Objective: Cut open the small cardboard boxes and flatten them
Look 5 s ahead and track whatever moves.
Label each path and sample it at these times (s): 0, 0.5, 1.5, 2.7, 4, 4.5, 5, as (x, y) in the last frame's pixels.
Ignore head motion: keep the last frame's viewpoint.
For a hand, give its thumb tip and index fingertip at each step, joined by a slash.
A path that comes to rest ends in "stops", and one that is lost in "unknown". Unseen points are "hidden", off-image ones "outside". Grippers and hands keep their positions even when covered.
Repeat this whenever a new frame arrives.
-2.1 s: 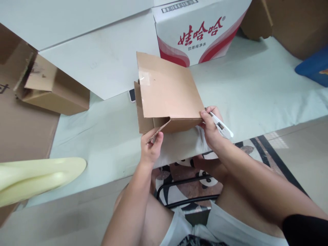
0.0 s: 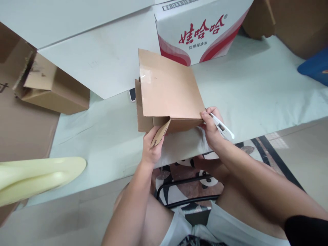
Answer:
small brown cardboard box: (168, 94) (168, 94) (166, 95) (166, 94) (167, 93) (167, 93) (163, 100)
left hand: (163, 133)/(167, 132) (162, 133)/(167, 131) (165, 137)/(169, 132) (164, 136)/(168, 132) (164, 136)/(167, 130) (162, 135)/(167, 131) (146, 125)/(153, 123)

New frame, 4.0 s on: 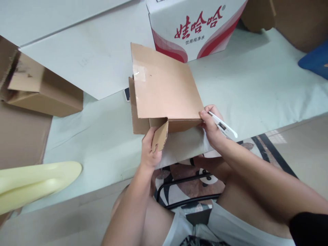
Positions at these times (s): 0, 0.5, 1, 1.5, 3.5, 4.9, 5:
small brown cardboard box: (163, 92) (164, 92) (159, 99) (163, 95) (167, 98) (162, 112) (162, 120)
white utility knife: (223, 125) (224, 125) (223, 127) (219, 136) (234, 132) (221, 141) (228, 140)
left hand: (161, 138)/(165, 131) (159, 137)/(165, 132) (143, 127)/(150, 124) (152, 126)/(172, 126) (152, 155)/(161, 141) unknown
right hand: (200, 111)/(204, 116) (200, 111)/(204, 116) (201, 111)/(205, 114) (193, 122)/(197, 120) (215, 115)/(224, 111) (200, 127)/(210, 121) (207, 123)/(217, 118)

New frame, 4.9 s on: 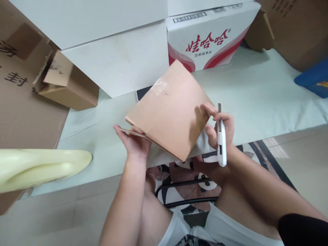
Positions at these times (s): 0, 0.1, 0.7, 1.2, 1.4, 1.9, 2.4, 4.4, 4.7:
small brown cardboard box: (172, 111) (171, 117) (173, 130) (180, 115) (184, 110) (178, 118) (174, 119) (191, 136) (190, 136)
white utility knife: (221, 139) (227, 137) (230, 125) (238, 120) (238, 121) (228, 132) (224, 135) (251, 122) (248, 120)
right hand: (204, 125)/(212, 121) (210, 122)/(218, 119) (207, 125)/(210, 117) (215, 115)/(212, 111) (216, 115)/(213, 110) (207, 126)/(207, 117) (205, 127)/(206, 116) (225, 105)/(240, 102) (222, 107)/(236, 102)

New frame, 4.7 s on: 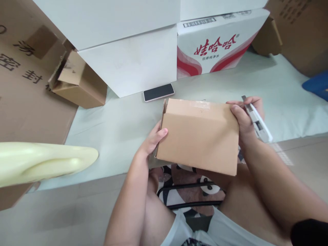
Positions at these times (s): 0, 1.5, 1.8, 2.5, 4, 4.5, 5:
small brown cardboard box: (198, 136) (199, 136) (202, 135) (206, 117) (199, 119) (198, 117) (179, 115)
white utility knife: (257, 122) (268, 126) (275, 138) (279, 134) (263, 132) (262, 133) hidden
left hand: (167, 128)/(172, 119) (166, 128)/(171, 119) (162, 139)/(164, 113) (186, 155)/(160, 126) (177, 154)/(156, 124) (172, 132)/(169, 112) (170, 129)/(165, 116)
right hand: (231, 109)/(245, 104) (242, 103)/(242, 109) (266, 107)/(250, 111) (263, 109)/(265, 107) (247, 110)/(244, 109) (245, 112)/(244, 110) unknown

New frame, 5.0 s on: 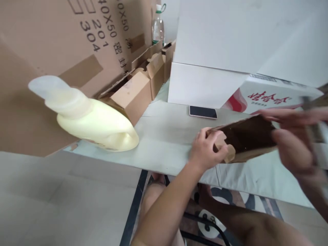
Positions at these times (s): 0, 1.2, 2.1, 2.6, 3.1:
small brown cardboard box: (244, 139) (269, 140) (240, 110) (227, 110) (222, 102)
white utility knife: hidden hidden outside (323, 206) outside
left hand: (228, 147)/(223, 134) (216, 137)/(216, 138) (192, 132)/(210, 129) (187, 132)/(200, 137) (187, 128)/(201, 132)

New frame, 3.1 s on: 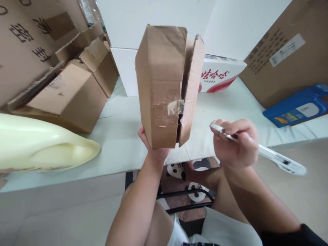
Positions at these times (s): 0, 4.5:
small brown cardboard box: (168, 87) (192, 109)
white utility knife: (261, 150) (248, 136)
left hand: (143, 121)/(159, 121) (167, 111)/(171, 109)
right hand: (235, 132)/(224, 136) (235, 122)/(239, 122)

